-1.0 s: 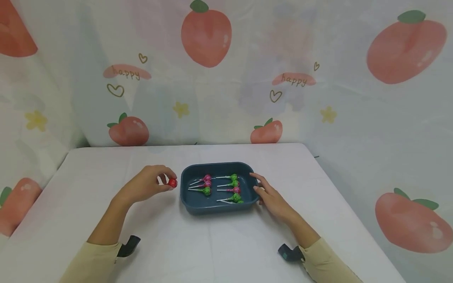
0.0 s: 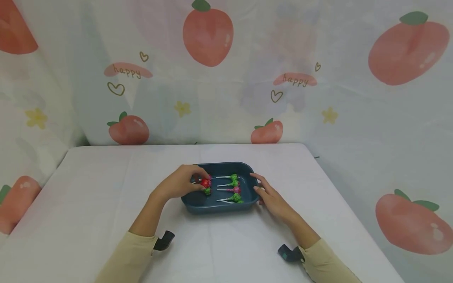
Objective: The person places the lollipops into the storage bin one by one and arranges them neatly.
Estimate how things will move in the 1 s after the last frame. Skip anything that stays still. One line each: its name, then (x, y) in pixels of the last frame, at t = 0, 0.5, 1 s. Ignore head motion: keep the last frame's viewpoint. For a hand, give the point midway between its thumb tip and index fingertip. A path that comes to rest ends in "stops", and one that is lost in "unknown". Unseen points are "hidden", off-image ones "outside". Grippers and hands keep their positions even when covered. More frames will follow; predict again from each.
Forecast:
red lollipop: (205, 183) (208, 192) (206, 196)
left hand: (215, 184) (218, 193) (216, 196)

